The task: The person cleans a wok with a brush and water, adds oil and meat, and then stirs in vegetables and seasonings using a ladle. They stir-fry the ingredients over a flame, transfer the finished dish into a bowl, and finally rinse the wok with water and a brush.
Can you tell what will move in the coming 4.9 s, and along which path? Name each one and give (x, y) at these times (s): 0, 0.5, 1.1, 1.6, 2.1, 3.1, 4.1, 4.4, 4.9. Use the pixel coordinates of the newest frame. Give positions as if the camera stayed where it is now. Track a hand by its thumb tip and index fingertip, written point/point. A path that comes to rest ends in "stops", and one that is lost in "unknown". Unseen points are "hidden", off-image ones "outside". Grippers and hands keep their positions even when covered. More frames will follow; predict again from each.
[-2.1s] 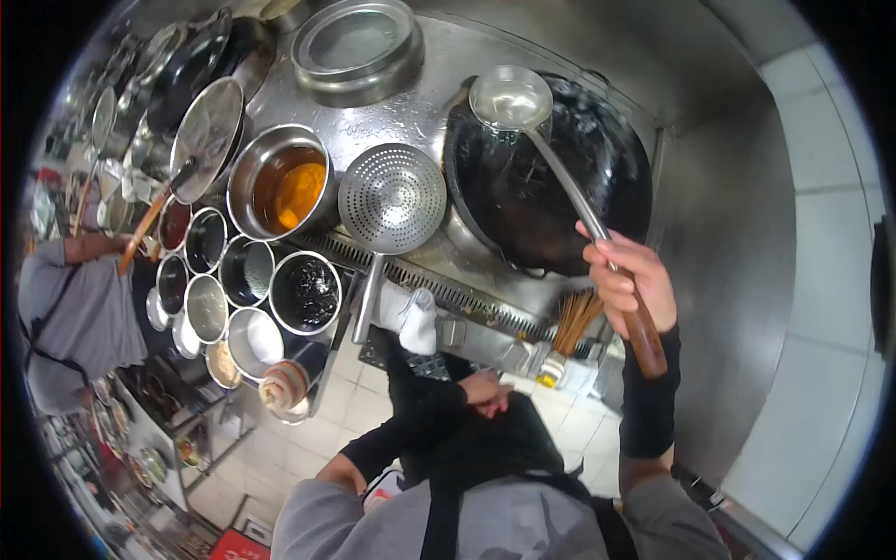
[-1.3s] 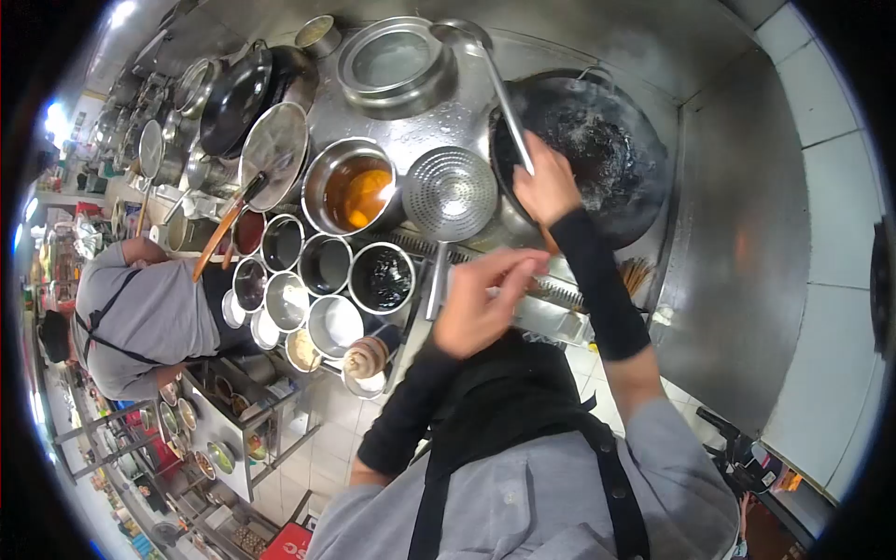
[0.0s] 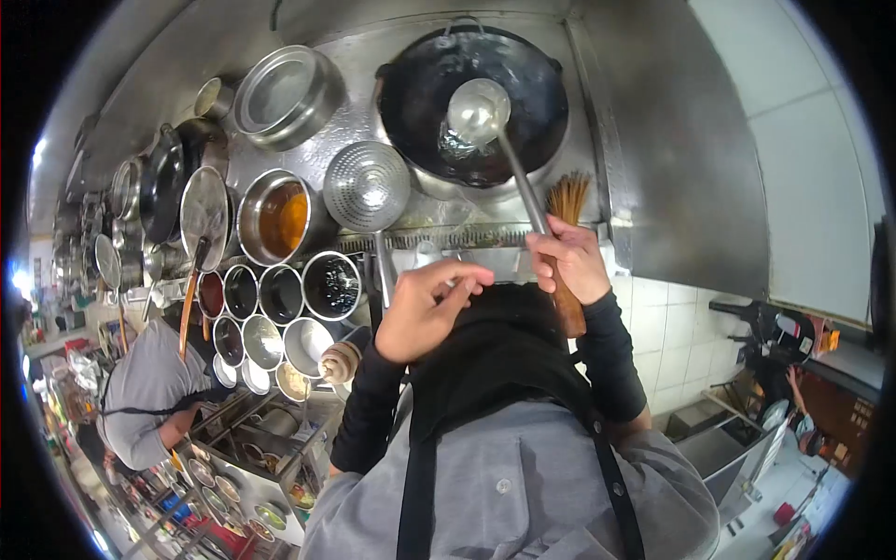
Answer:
steel ladle with wooden handle: (517, 171) (599, 220) (591, 190) stops
black wok: (472, 106) (472, 106) (472, 106) (472, 106) (472, 106) (450, 126) (531, 107) (481, 101) (469, 110)
bamboo wok brush: (567, 204) (567, 204) (579, 226) (460, 84) (493, 73) (539, 155) (533, 180) (493, 164) (544, 36)
white cloth: (427, 265) (427, 265) (430, 258) (393, 281) (453, 207) (433, 223) (474, 189) (424, 187) (457, 192)
left hand: (471, 282)/(487, 276) (501, 277)/(509, 273) (447, 269)/(413, 258) (373, 268)/(404, 245) (441, 181)/(460, 192) (437, 205)/(434, 222) (497, 196)/(466, 164) (442, 178)/(424, 183) (458, 178)/(461, 198)
right hand: (533, 236)/(533, 237) (586, 293)/(590, 289) (580, 256)/(597, 242) (469, 105)/(478, 91) (503, 97)/(506, 82) (568, 187)/(576, 170) (579, 210)/(568, 202) (518, 196)/(523, 170) (543, 74)/(560, 56)

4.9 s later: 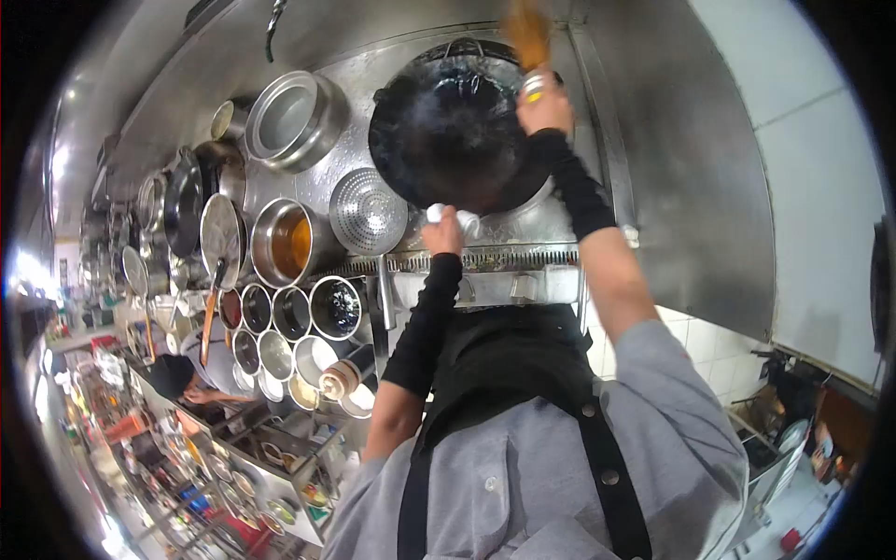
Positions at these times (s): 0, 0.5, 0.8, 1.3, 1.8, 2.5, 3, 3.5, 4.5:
steel ladle with wooden handle: (587, 213) (587, 213) (587, 213) (587, 213) (587, 213) (587, 213) (587, 213) (486, 206) (331, 243)
bamboo wok brush: (531, 49) (445, 132) (480, 71) (494, 86) (514, 69) (587, 208) (548, 253) stops
white cloth: (451, 218) (420, 282) (424, 289) stops
left hand: (448, 207)/(453, 225) (419, 280)/(409, 274) (423, 291)/(411, 283) (428, 319)/(395, 297) (421, 373)/(423, 377) (433, 348)/(425, 355) (456, 333)/(457, 330) (431, 363)/(430, 369) (412, 401)/(415, 403)
right hand: (528, 93)/(546, 71) (464, 159)/(470, 138) (470, 109)/(487, 94) (493, 128)/(504, 109) (510, 106)/(526, 86) (567, 257)/(567, 258) (581, 311)/(588, 318) (519, 308)/(512, 286) (321, 301)/(320, 300)

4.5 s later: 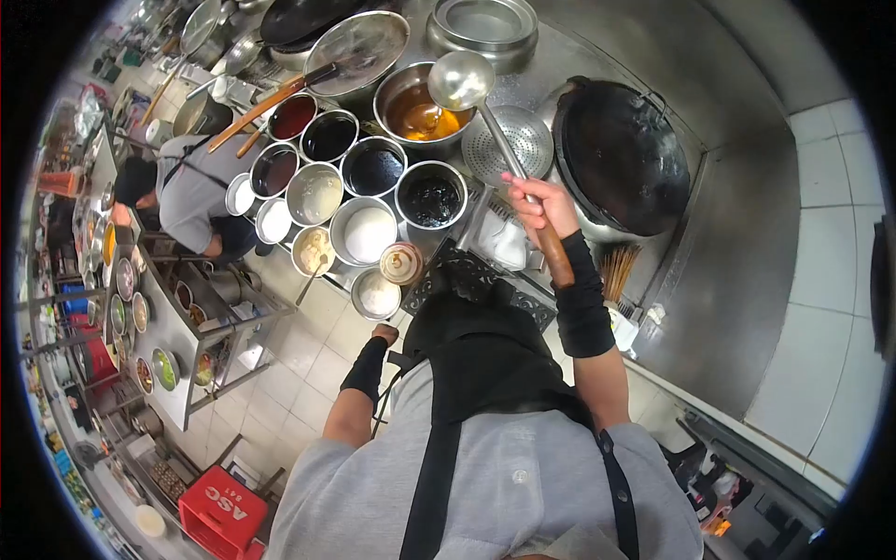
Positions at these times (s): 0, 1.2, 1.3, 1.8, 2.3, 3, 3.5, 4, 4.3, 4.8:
steel ladle with wooden handle: (501, 143) (663, 199) (651, 169) (674, 138) (701, 159) (653, 219) (670, 263) (653, 251) (665, 253) (535, 177)
small steel bowl: hidden hidden (143, 404) (142, 392) (134, 391) (370, 307) (637, 172) (636, 160) (600, 140) (256, 271)
meat pieces with scallion: hidden hidden (143, 404) (142, 391) (133, 387) (378, 254) (611, 172) (619, 167) stops
left hand: (395, 333)/(393, 336) (285, 370)/(286, 374) (236, 373)/(240, 372) (152, 392)/(160, 392) (142, 391)/(148, 392) (315, 290)/(316, 279) (621, 156)/(619, 153) (608, 158)/(608, 154) (568, 151)/(564, 147) (262, 302)/(262, 307)
right hand: (520, 180)/(507, 178) (652, 243)/(652, 232) (639, 223)/(643, 222) (627, 214)/(627, 228) (643, 205)/(637, 220) (627, 275)/(629, 267) (667, 325)/(683, 311) (654, 333)/(666, 313) (663, 300)/(663, 292) (555, 278)/(546, 256)

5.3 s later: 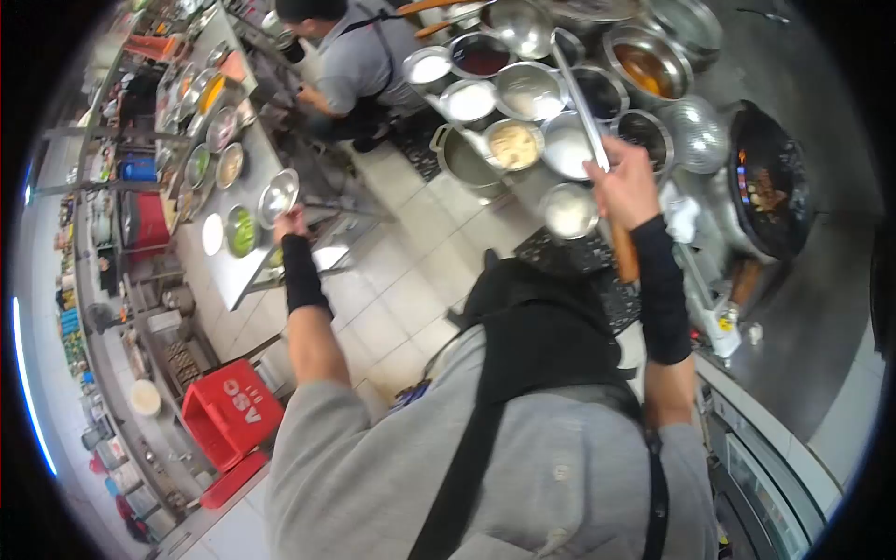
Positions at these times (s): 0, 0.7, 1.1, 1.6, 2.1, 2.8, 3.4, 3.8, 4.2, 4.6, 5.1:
steel ladle with wooden handle: (578, 101) (498, 86) (501, 87) (625, 103) (797, 244) (819, 272) (801, 264) (796, 283) (718, 321) (476, 267) (484, 207)
small steel bowl: (279, 197) (249, 181) stops
steel bowl: (241, 231) (239, 238) (253, 248) (363, 131) (749, 139) (772, 117) (558, 78) (287, 230) (251, 234) (236, 237) (236, 237)
sliced green peppers: (242, 232) (242, 238) (257, 249) (365, 135) (697, 115) (690, 140) stops
left hand: (283, 208)/(286, 202) (244, 243)/(253, 236) (281, 248)/(281, 256) (353, 168)/(351, 169) (704, 123)/(699, 117) (734, 103)/(732, 96) (513, 112)/(509, 119) (296, 241)/(299, 238) (263, 243)/(273, 235) (409, 279)/(417, 281) (419, 301)/(421, 295)
right hand: (588, 164)/(590, 165) (509, 129)/(510, 127) (511, 131)/(510, 135) (642, 167)/(622, 150) (785, 264)/(783, 262) (789, 320)/(804, 311) (785, 294)/(785, 299) (759, 333)/(761, 327) (682, 373)/(683, 368) (493, 324)/(487, 316) (482, 243)/(488, 240)

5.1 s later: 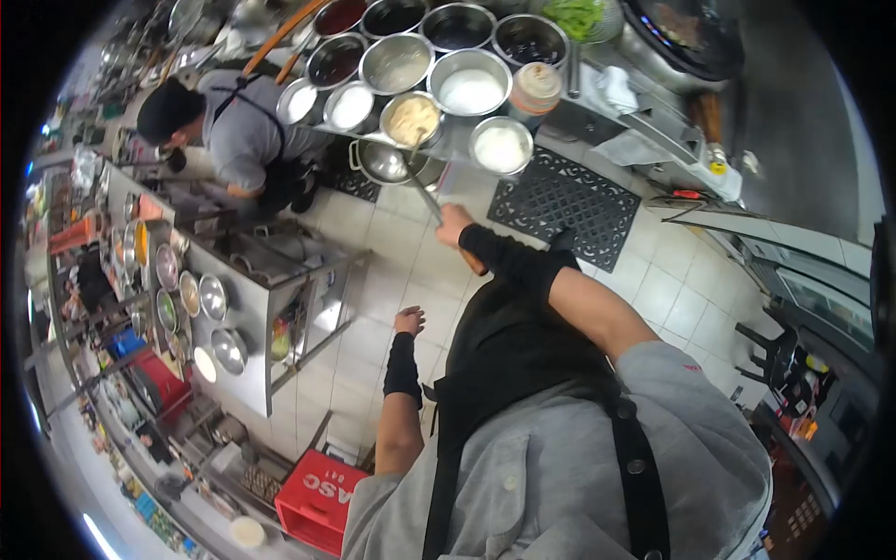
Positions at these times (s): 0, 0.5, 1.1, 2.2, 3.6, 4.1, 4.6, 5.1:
steel ladle with wooden handle: (421, 192) (418, 177) (435, 200) (819, 192) (767, 66) hidden hidden hidden
left hand: (421, 312)/(421, 306) (433, 343)/(432, 337) (432, 328)/(431, 324) (653, 225)/(647, 224) (796, 122)/(793, 119) unknown
right hand: (439, 226)/(445, 220) (425, 197)/(433, 199) (456, 220)/(463, 228) (789, 241)/(776, 225) (730, 117)/(740, 101) unknown

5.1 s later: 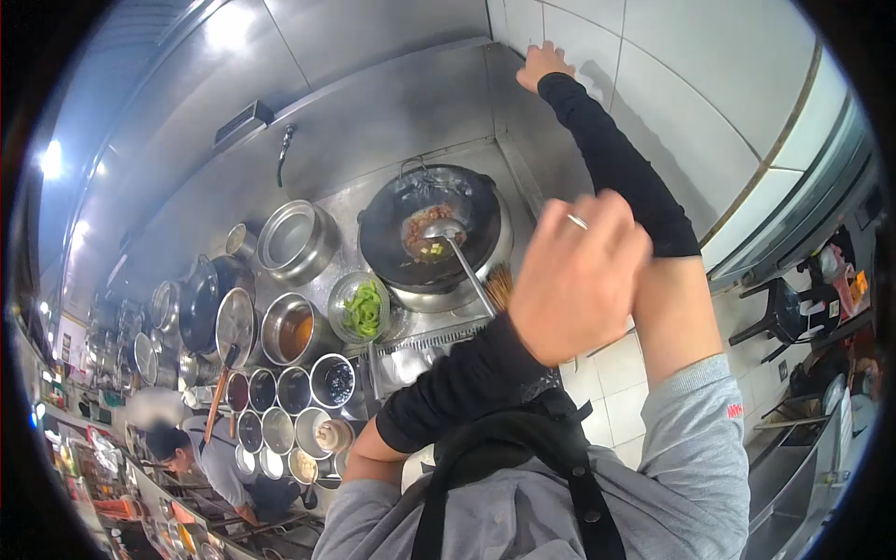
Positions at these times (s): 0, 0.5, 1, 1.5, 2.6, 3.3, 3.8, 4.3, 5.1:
steel ladle with wooden handle: (468, 269) (468, 269) (468, 269) (468, 269) (453, 243) (435, 246) (430, 254) (463, 240) (467, 251)
meat pieces with scallion: (428, 232) (428, 232) (428, 232) (428, 232) (428, 232) (422, 234) (419, 240) (408, 242) (408, 242)
left hand: (632, 276)/(633, 260) (408, 120)/(399, 111) (394, 159)/(378, 143) (414, 187)/(411, 166) (449, 276)/(445, 284) (484, 350)/(486, 339) (468, 378)/(453, 380) (458, 405)/(448, 400) (426, 446)/(425, 440)
right hand: (524, 67)/(532, 60) (387, 319)/(379, 270) (399, 312)/(394, 311) (338, 433)/(334, 422) (468, 277)/(473, 281) (449, 276)/(454, 283) (451, 291)/(454, 295) (472, 282)/(475, 284) (492, 303)/(495, 288)

